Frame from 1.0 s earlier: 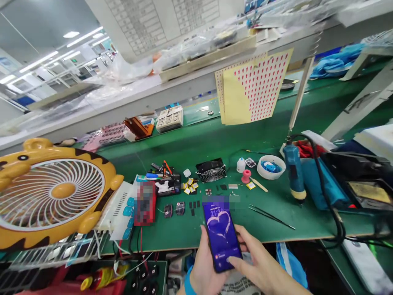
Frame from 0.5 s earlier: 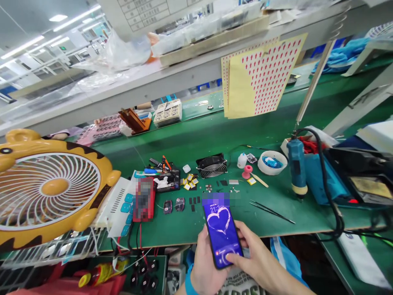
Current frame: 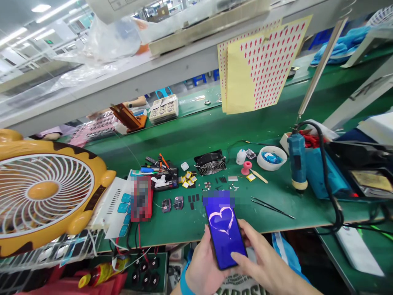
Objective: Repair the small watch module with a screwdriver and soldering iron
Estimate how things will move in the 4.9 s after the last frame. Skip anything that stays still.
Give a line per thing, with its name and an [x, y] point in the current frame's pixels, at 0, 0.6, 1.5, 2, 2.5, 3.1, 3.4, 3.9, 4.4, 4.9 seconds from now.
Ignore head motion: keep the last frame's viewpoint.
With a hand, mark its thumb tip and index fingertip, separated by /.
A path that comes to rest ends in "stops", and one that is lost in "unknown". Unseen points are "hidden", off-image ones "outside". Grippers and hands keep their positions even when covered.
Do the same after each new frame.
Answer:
black smartphone: [225, 231] [226, 233] [228, 233] [228, 228] [223, 233] [234, 237] [233, 236] [228, 232] stops
left hand: [210, 223]/[227, 228] [211, 225]/[236, 228] [215, 222]/[235, 227] [213, 222]/[237, 217] [209, 222]/[233, 230] [216, 232]/[236, 236] [217, 232]/[233, 233] [211, 227]/[234, 227] [212, 227]/[230, 226] [214, 225]/[229, 225]

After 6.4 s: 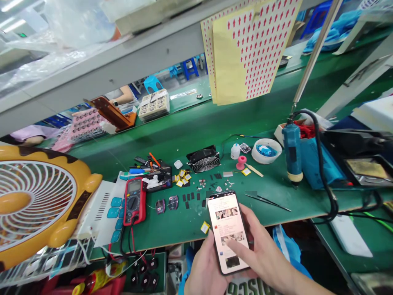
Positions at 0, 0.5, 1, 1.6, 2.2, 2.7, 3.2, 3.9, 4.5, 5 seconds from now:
right hand: [223, 233]/[224, 205] [231, 236]/[223, 216] unknown

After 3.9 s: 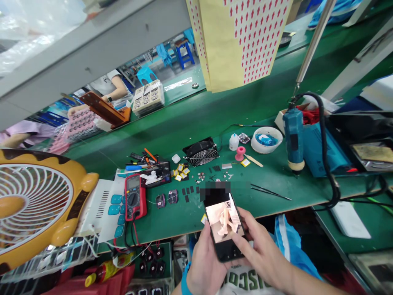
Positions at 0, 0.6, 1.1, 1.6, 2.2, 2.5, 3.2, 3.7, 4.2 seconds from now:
right hand: [227, 226]/[220, 210] [221, 234]/[218, 211] [224, 240]/[220, 208] [235, 255]/[215, 210] [239, 257]/[217, 208] [239, 259]/[216, 209] [227, 248]/[217, 207] [231, 247]/[214, 207] [229, 236]/[220, 206]

